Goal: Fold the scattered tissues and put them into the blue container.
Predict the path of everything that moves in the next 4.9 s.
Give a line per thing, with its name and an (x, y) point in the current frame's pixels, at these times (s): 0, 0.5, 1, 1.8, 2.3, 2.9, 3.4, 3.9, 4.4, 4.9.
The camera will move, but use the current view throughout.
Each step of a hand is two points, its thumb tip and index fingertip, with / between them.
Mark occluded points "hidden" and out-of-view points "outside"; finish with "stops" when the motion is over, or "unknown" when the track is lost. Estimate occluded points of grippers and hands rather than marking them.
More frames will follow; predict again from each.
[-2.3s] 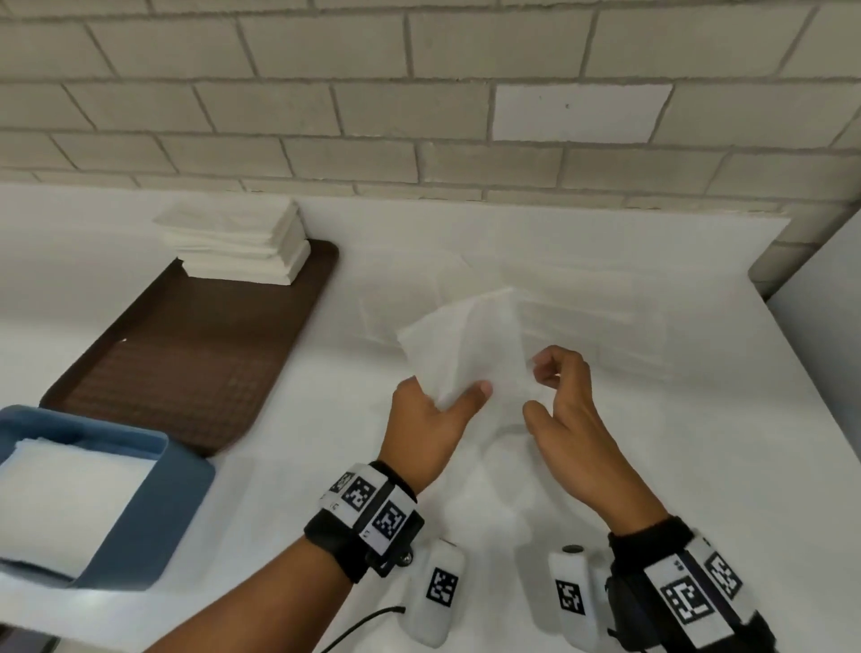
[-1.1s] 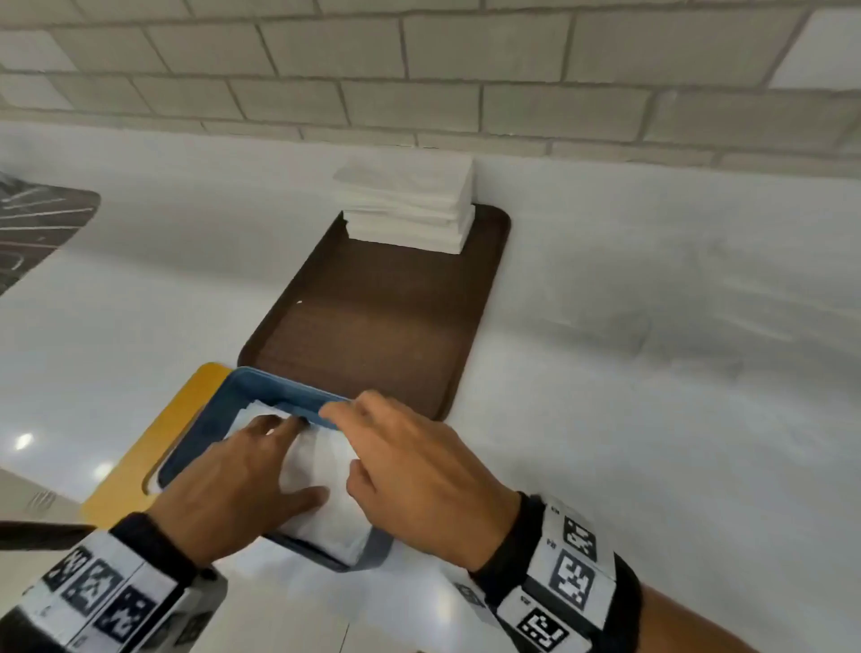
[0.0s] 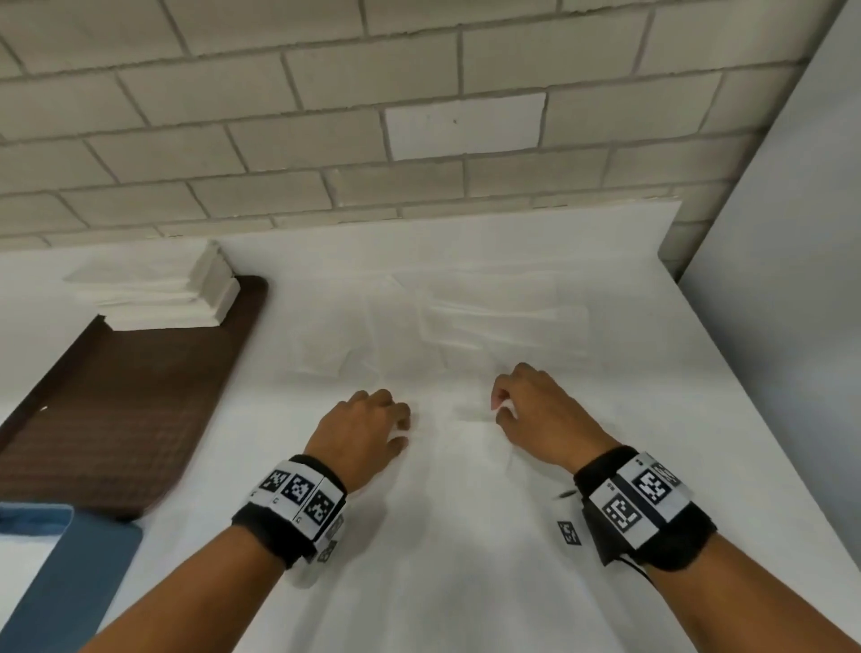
white tissues: (457, 424) (466, 368) (482, 302) (434, 343) (447, 348) (426, 354) (382, 383) (341, 417) outside outside
left hand: (408, 432)/(408, 417) (327, 345)/(338, 351) (325, 367)/(326, 358) (325, 305)/(387, 307) (377, 333)/(379, 322) (375, 292)/(401, 293) (368, 382)/(376, 365) (316, 432)/(324, 419) outside outside
right hand: (501, 403)/(494, 406) (515, 327)/(512, 311) (588, 256)/(536, 244) (514, 306)/(516, 293) (522, 318)/(519, 305) (457, 323)/(458, 313) (404, 377)/(391, 339) (355, 436)/(331, 403) (23, 489)/outside outside

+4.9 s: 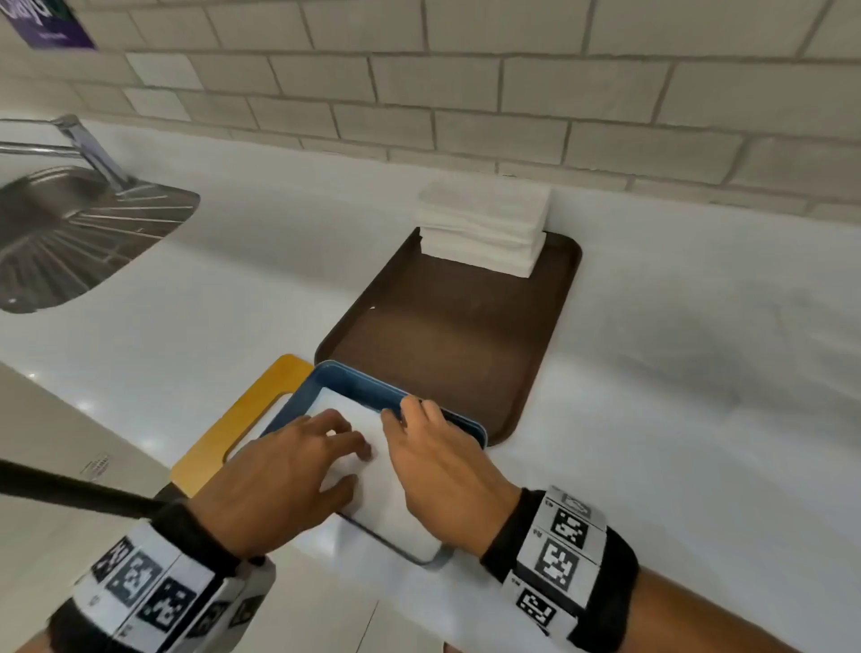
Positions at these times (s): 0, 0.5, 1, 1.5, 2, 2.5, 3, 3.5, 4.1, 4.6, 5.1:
white tissues: (374, 478) (329, 449) stops
white tissues: hidden hidden outside outside (835, 462) outside outside outside outside (860, 426) (859, 426)
left hand: (360, 479)/(379, 452) (403, 424)/(414, 393) outside (857, 456)/outside (810, 428)/(809, 421) (853, 384)/(860, 384) outside/(852, 375) outside outside/(848, 412) (828, 423)/(828, 399) (818, 426)/(819, 398)
right hand: (405, 466)/(384, 408) (803, 474)/(793, 446) outside outside outside outside outside outside outside outside outside

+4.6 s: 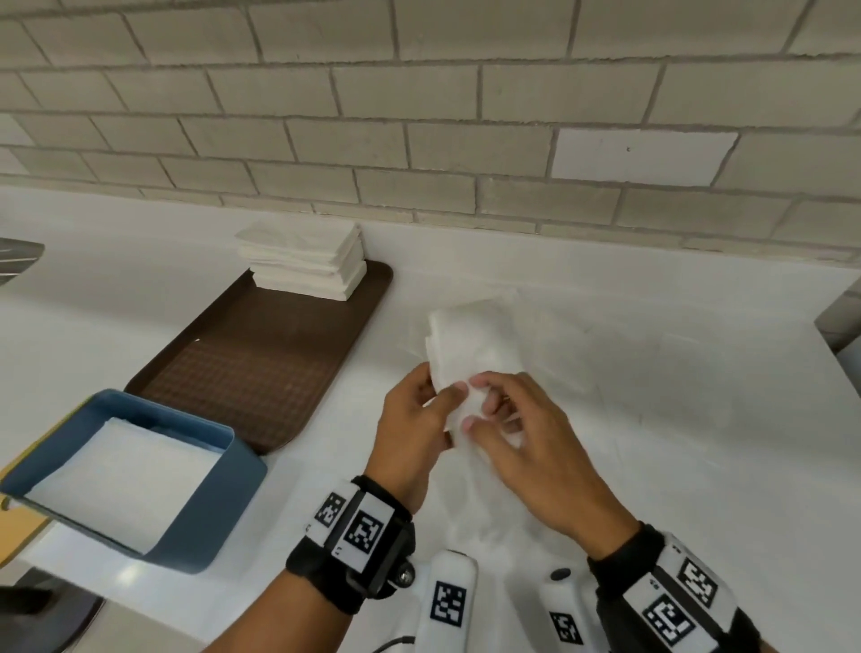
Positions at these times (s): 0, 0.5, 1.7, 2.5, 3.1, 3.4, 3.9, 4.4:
white tissues: (474, 384) (477, 383) (271, 377) (278, 349) (370, 360) (370, 390) (394, 342) (405, 381)
left hand: (465, 386)/(472, 368) (452, 388)/(454, 367) (228, 345)/(243, 350) (242, 310)/(243, 293) (320, 332)/(339, 337) (323, 328)/(361, 345) (359, 351)/(358, 318) (379, 389)/(382, 379)
right hand: (468, 421)/(468, 386) (510, 390)/(504, 369) (284, 373)/(278, 361) (299, 375)/(308, 343) (376, 347)/(372, 312) (362, 380)/(383, 347) (395, 330)/(392, 296) (407, 382)/(407, 350)

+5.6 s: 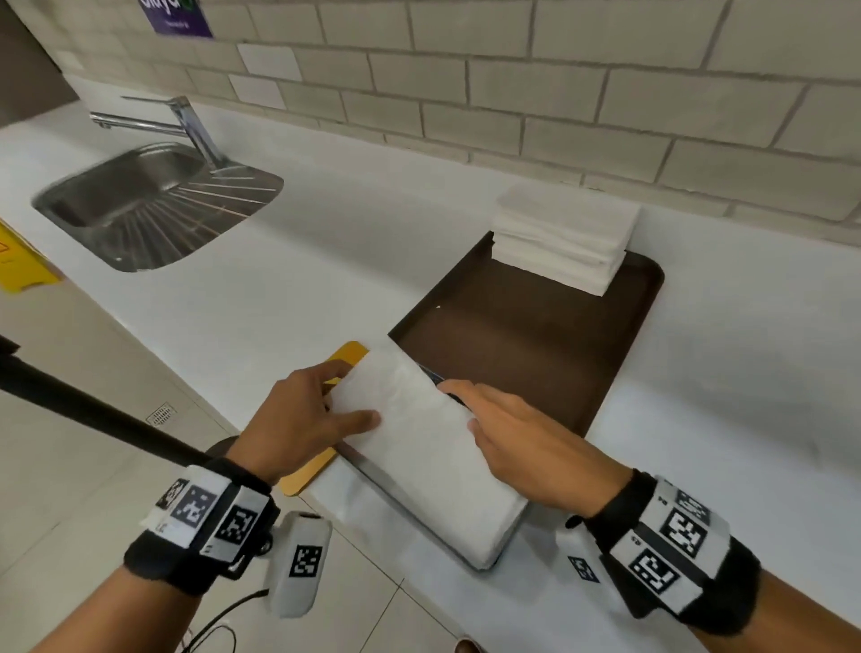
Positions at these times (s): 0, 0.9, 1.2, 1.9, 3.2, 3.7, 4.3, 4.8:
white tissues: (428, 451) (384, 440) (384, 440) (384, 440) (384, 440) (384, 440) (384, 440) hidden
white tissue: hidden hidden hidden outside outside outside (837, 395) (421, 465)
left hand: (380, 414)/(366, 386) (393, 405)/(396, 378) outside outside outside outside (756, 329)/(728, 302) (380, 405)/(388, 362)
right hand: (474, 423)/(434, 392) (665, 462)/(633, 412) outside outside outside outside (826, 433)/(812, 404) (482, 522)/(479, 473)

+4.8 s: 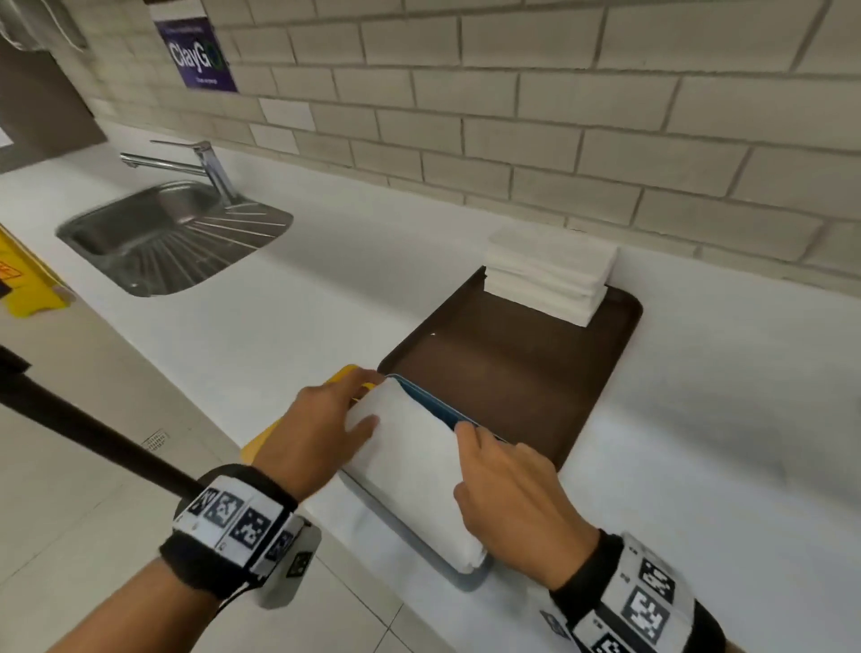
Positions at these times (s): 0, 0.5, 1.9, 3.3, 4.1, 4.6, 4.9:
white tissue: (410, 471) (420, 489) hidden (414, 470) (414, 470) hidden hidden
white tissue: hidden hidden outside outside (462, 392) (415, 495) (402, 472)
left hand: (375, 418)/(384, 379) (407, 457)/(411, 420) outside outside (454, 339)/(431, 311) (404, 459)/(400, 424) (372, 459)/(384, 438)
right hand: (467, 531)/(464, 483) (453, 470)/(441, 421) outside outside (530, 409)/(525, 394) (456, 497)/(447, 460) (765, 452)/(735, 424)

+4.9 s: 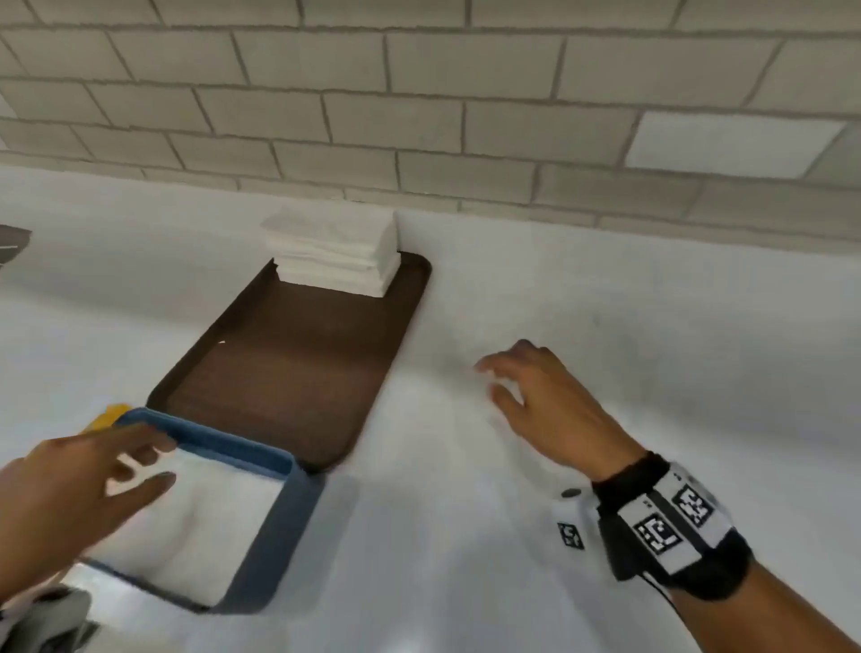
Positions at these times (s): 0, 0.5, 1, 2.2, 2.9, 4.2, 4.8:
white tissues: hidden (711, 373) (842, 398) (787, 363) (769, 389) (765, 414) (788, 382)
left hand: (137, 511)/(146, 483) (600, 359)/(602, 358) (682, 344)/(638, 319) (773, 350)/(761, 333) (722, 341)/(707, 297) (787, 399)/(779, 384) (815, 393)/(801, 377)
right hand: (491, 382)/(474, 363) (696, 384)/(713, 368) (860, 367)/outside (834, 364)/(858, 300) (789, 365)/(845, 303) (776, 418)/(787, 380) (781, 420)/(786, 382)

